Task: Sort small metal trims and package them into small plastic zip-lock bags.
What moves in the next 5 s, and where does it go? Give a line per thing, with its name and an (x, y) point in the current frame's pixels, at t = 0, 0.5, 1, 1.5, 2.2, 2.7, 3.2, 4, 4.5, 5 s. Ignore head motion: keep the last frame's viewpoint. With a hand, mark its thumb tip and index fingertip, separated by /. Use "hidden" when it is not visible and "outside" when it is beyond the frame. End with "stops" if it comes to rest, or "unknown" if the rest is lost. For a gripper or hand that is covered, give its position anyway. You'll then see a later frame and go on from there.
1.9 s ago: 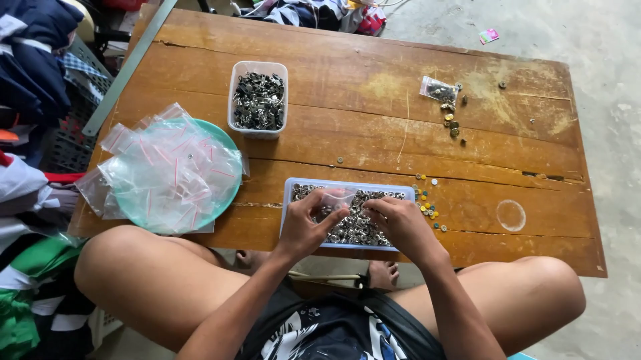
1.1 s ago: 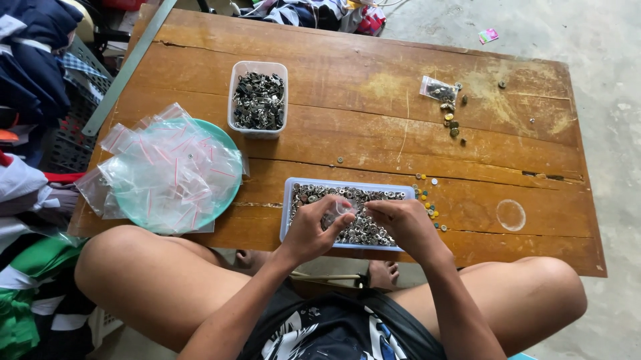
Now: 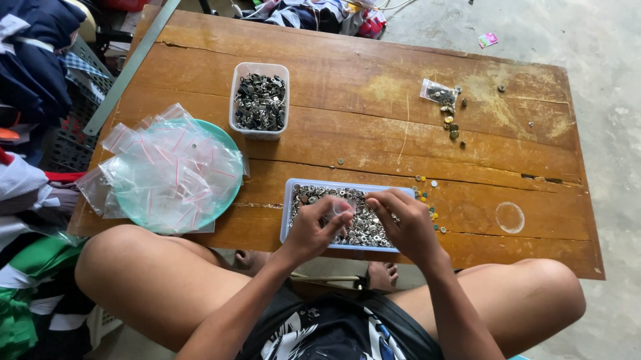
left hand: (356, 217)/(355, 210) (356, 216)/(345, 211) (350, 215)/(348, 202) (351, 213)/(349, 205) (354, 222)/(352, 198) (351, 214)/(350, 210) (352, 220)/(353, 209) (353, 233)/(354, 210) (356, 235)/(348, 213) (355, 228)/(346, 201)
right hand: (369, 200)/(362, 198) (363, 216)/(358, 209) (368, 215)/(362, 211) (363, 216)/(365, 216) (363, 219)/(362, 215) (366, 219)/(360, 215) (369, 207)/(362, 204) (372, 211)/(364, 205) (372, 225)/(364, 221) (371, 220)/(363, 212)

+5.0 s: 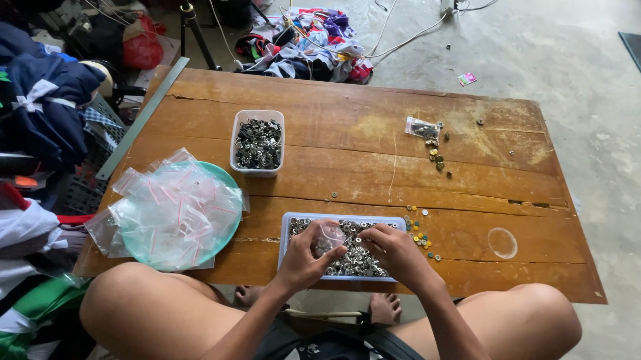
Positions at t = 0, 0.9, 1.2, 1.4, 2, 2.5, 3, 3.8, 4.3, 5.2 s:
small clear zip-lock bag: (330, 238) (340, 253) (339, 254) (338, 254) (327, 229) (328, 236) (333, 242) (336, 253) (333, 239) (327, 235)
left hand: (347, 252)/(339, 227) (355, 268)/(350, 244) (356, 268)/(351, 245) (356, 271)/(352, 246) (340, 242)/(333, 221) (344, 248)/(338, 229) (350, 252)/(348, 237) (352, 269)/(350, 245) (339, 259)/(342, 229) (344, 248)/(335, 230)
right hand: (364, 244)/(356, 238) (354, 252)/(353, 240) (352, 255)/(351, 244) (354, 258)/(350, 243) (355, 257)/(351, 242) (362, 251)/(358, 244) (364, 238)/(356, 233) (355, 252)/(347, 250) (368, 235)/(361, 227) (361, 243)/(356, 240)

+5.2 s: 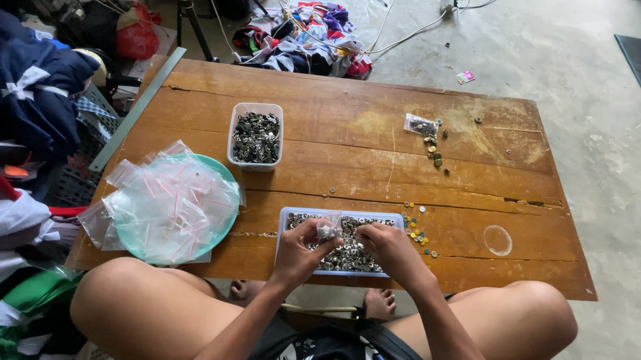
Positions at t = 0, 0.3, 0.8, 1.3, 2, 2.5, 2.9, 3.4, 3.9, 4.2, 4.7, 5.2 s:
small clear zip-lock bag: (327, 230) (322, 226) (335, 237) (342, 243) (348, 248) (346, 245) (346, 248) (347, 249) (343, 251) (344, 251) (322, 230) (327, 235)
left hand: (343, 243)/(335, 224) (336, 235)/(330, 217) (348, 246)/(343, 236) (353, 253)/(345, 238) (362, 260)/(356, 234) (358, 260)/(359, 226) (356, 258)/(359, 241) (356, 266)/(358, 242) (358, 267)/(354, 245) (360, 267)/(357, 248) (339, 233)/(333, 226) (337, 233)/(342, 230)
right hand: (360, 238)/(354, 235) (361, 236)/(355, 230) (357, 240)/(358, 234) (357, 243)/(353, 233) (360, 244)/(354, 236) (360, 239)/(355, 231) (358, 242)/(354, 235) (358, 243)/(354, 236) (350, 242)/(349, 236) (351, 245)/(348, 239) (350, 252)/(352, 230) (357, 241)/(352, 237)

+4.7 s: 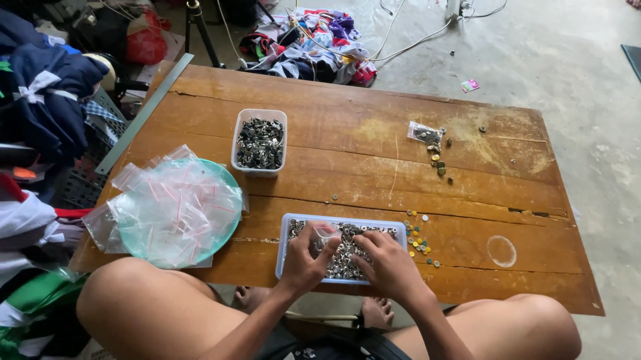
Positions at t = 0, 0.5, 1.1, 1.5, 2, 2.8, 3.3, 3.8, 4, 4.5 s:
small clear zip-lock bag: (324, 237) (328, 242) (333, 245) (338, 252) (338, 255) (340, 253) (332, 245) (337, 249) stops
left hand: (340, 241)/(334, 233) (338, 240)/(344, 237) (345, 245)/(348, 244) (351, 257)/(351, 248) (353, 262)/(351, 249) (354, 262)/(355, 249) (343, 250)/(347, 241) (352, 256)/(345, 242) stops
right hand: (351, 259)/(354, 237) (358, 248)/(353, 244) (363, 247)/(356, 243) (365, 239)/(358, 235) (356, 252)/(350, 252) (353, 249)/(345, 241) (365, 260)/(359, 241) (360, 253)/(359, 253) (360, 256)/(359, 255) (359, 256)/(355, 251)

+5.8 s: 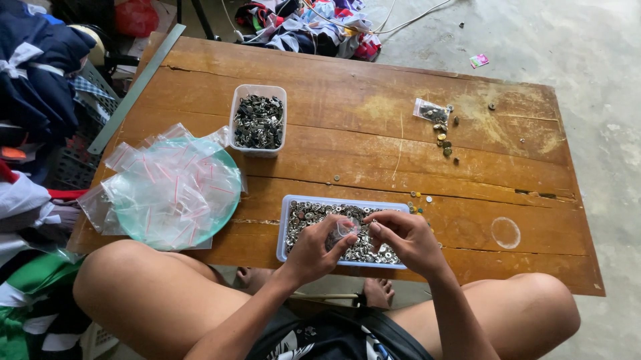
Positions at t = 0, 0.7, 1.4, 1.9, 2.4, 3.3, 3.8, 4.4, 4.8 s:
small clear zip-lock bag: (343, 232) (344, 233) (347, 234) (346, 235) (333, 221) (331, 223) (333, 222) (346, 235) (345, 236)
left hand: (356, 237)/(352, 227) (356, 239)/(352, 227) (358, 241)/(355, 228) (359, 245)/(355, 229) (345, 224)/(345, 220) (343, 224)/(344, 219) (345, 224)/(346, 220) (358, 242)/(355, 224) (359, 244)/(355, 231)
right hand: (375, 228)/(366, 221) (374, 223)/(366, 221) (368, 228)/(362, 219) (358, 229)/(353, 226) (364, 230)/(364, 214) (374, 223)/(367, 218) (374, 218)/(364, 217) (368, 220)/(364, 213) (365, 229)/(351, 220)

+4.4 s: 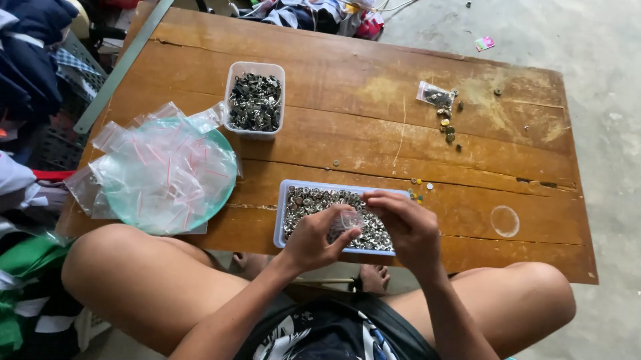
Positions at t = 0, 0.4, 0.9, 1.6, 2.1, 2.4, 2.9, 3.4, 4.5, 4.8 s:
small clear zip-lock bag: (346, 223) (344, 225) (290, 195) (312, 206) (317, 209) (320, 211) (324, 211) (329, 215) (328, 205) (326, 208)
left hand: (358, 231)/(355, 212) (359, 232)/(355, 220) (309, 193)/(298, 181) (333, 205)/(323, 200) (336, 207)/(329, 199) (341, 212)/(332, 205) (344, 214)/(334, 209) (347, 219)/(340, 212) (344, 223)/(335, 191) (345, 219)/(337, 193)
right hand: (369, 209)/(365, 201) (365, 218)/(352, 208) (315, 236)/(306, 214) (371, 217)/(362, 214) (353, 223)/(343, 218) (364, 214)/(354, 205) (368, 213)/(353, 202) (365, 207)/(356, 198) (362, 212)/(360, 200) (347, 229)/(354, 229)

